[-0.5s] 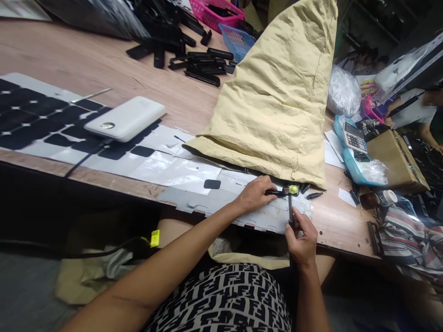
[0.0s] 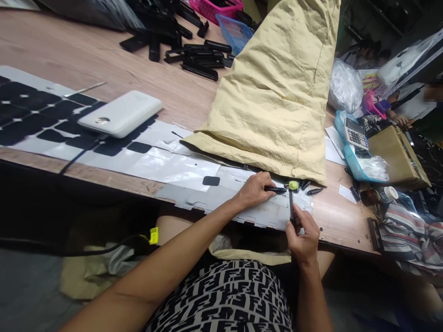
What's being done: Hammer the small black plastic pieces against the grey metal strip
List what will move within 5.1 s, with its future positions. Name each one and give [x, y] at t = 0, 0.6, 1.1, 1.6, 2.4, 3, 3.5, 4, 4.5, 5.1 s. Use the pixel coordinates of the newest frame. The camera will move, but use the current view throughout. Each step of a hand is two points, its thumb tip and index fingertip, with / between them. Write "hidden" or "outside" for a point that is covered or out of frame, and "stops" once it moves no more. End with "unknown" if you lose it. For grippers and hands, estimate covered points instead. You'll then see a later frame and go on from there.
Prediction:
small hammer with yellow tip and black handle: [293, 213] [310, 223] [303, 219] [303, 221] [307, 221] [293, 211] [286, 211] [301, 217] [321, 216] [318, 215]
black plastic piece: [275, 189] [275, 177] [261, 169] hidden hidden hidden hidden hidden hidden hidden
black plastic piece: [314, 192] [314, 192] [314, 192] [314, 192] [309, 198] [278, 188] [274, 186] [279, 181] [258, 158] [275, 240]
left hand: [273, 193]/[276, 190] [271, 174]/[270, 188] [261, 166]/[262, 182] [267, 248]/[264, 244] [301, 199]/[299, 196] [274, 191]/[275, 187] [274, 191]/[276, 189] [275, 178]/[270, 189] [253, 152]/[257, 168] [268, 241]/[263, 244]
right hand: [290, 222]/[291, 203] [309, 215]/[312, 200] [302, 215]/[311, 201] [305, 215]/[315, 203] [309, 216]/[319, 206] [291, 220]/[295, 203] [285, 220]/[284, 201] [299, 213]/[306, 199] [323, 209]/[323, 203] [322, 207]/[321, 204]

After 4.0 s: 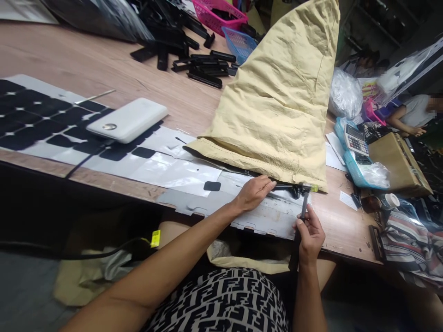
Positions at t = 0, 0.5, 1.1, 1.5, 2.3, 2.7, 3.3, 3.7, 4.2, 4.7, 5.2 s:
small hammer with yellow tip and black handle: [302, 224] [322, 224] [319, 222] [319, 222] [319, 223] [311, 231] [280, 222] [287, 223] [313, 223] stops
black plastic piece: [280, 187] [259, 165] [275, 248] hidden hidden hidden hidden hidden hidden hidden hidden
black plastic piece: hidden hidden hidden hidden [277, 196] [270, 198] [267, 197] [270, 197] [272, 190] [267, 190] [259, 248]
left hand: [276, 184]/[270, 195] [255, 159]/[259, 174] [268, 249]/[263, 251] [284, 214]/[286, 213] [278, 201]/[280, 196] [271, 202]/[272, 196] [272, 200]/[272, 198] [272, 200]/[272, 198] [271, 185]/[270, 198] [268, 183]/[269, 197] [258, 250]/[253, 255]
right hand: [299, 220]/[307, 206] [324, 217]/[324, 210] [323, 215]/[322, 211] [323, 216]/[323, 211] [322, 217]/[323, 211] [307, 224]/[315, 208] [281, 234]/[281, 211] [284, 233]/[287, 212] [314, 211]/[320, 203] [311, 213]/[318, 203] [310, 213]/[318, 203]

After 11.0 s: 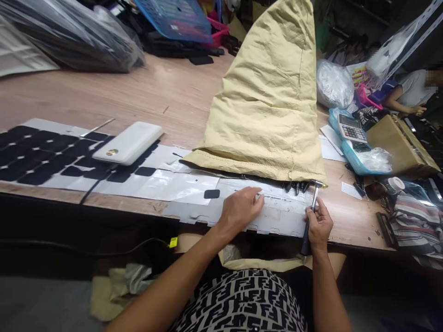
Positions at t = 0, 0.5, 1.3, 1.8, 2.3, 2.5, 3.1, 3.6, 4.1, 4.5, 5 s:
small hammer with yellow tip and black handle: [311, 218] [312, 217] [311, 219] [314, 217] [289, 224] [286, 224] [287, 224] [310, 221] stops
black plastic piece: hidden [263, 175] [265, 180] [273, 201] [272, 200] [273, 199] [273, 199] [277, 195] [274, 198] hidden hidden
left hand: [261, 196]/[262, 193] [268, 179]/[263, 172] [268, 181]/[264, 179] [274, 203]/[275, 198] [274, 204]/[276, 200] [273, 204]/[275, 198] [274, 204]/[276, 198] [274, 193]/[272, 201] [271, 190]/[266, 207] [277, 254]/[276, 240] [257, 179]/[253, 175]
right hand: [309, 208]/[316, 195] [309, 207]/[316, 195] [310, 208]/[316, 196] [309, 218]/[322, 203] [288, 234]/[288, 213] [286, 233]/[286, 212] [289, 232]/[287, 212] [310, 209]/[316, 197] stops

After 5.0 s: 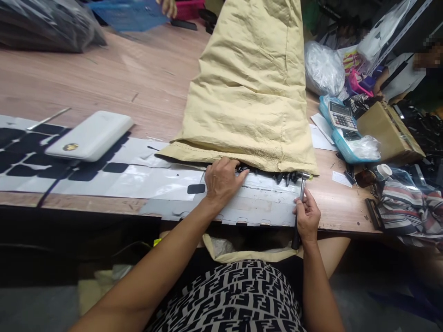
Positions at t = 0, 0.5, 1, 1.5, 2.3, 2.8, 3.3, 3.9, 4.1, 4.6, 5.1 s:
small hammer with yellow tip and black handle: [300, 210] [300, 210] [299, 210] [280, 213] [299, 207] [303, 208] [303, 210] [302, 210] [303, 210] [279, 212] [282, 211]
black plastic piece: [241, 168] [244, 172] [267, 193] [263, 192] [268, 190] [266, 188] hidden hidden hidden hidden hidden
black plastic piece: hidden hidden [256, 176] [256, 176] [256, 176] [256, 176] [256, 176] [250, 180] [260, 192] stops
left hand: [245, 170]/[241, 167] [247, 174]/[246, 172] [264, 197]/[265, 192] [263, 197]/[264, 192] [264, 190]/[262, 194] [259, 182]/[255, 198] [272, 236]/[266, 227] [251, 184]/[246, 185] [259, 194]/[255, 192] [261, 193]/[263, 189] [262, 193]/[263, 189]
right hand: [299, 200]/[303, 187] [299, 200]/[303, 187] [298, 201]/[303, 187] [280, 223]/[278, 202] [295, 209]/[300, 193] [302, 198]/[307, 185] [301, 198]/[307, 186] [301, 198]/[306, 186] [301, 200]/[307, 186] [281, 220]/[277, 200] [284, 219]/[279, 198]

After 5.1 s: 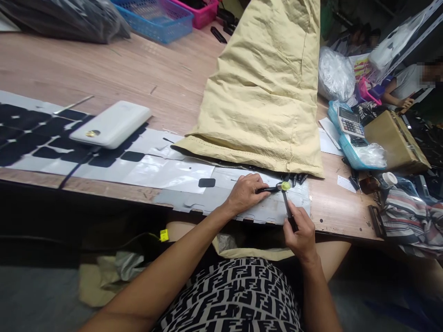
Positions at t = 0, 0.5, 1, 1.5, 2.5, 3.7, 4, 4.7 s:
small hammer with yellow tip and black handle: [289, 211] [305, 211] [305, 212] [304, 212] [305, 208] [308, 208] stops
black plastic piece: hidden hidden hidden [286, 179] [273, 189] [274, 187] [273, 188] hidden
left hand: [269, 192]/[270, 188] [267, 183]/[260, 194] [265, 184]/[261, 198] [280, 229]/[276, 222] [269, 192]/[268, 189] [270, 186]/[267, 190] [266, 182]/[258, 194] [284, 225]/[280, 219]
right hand: [290, 219]/[288, 199] [304, 200]/[309, 187] [305, 200]/[309, 188] [303, 201]/[308, 187] [300, 206]/[309, 189] [307, 200]/[312, 186] stops

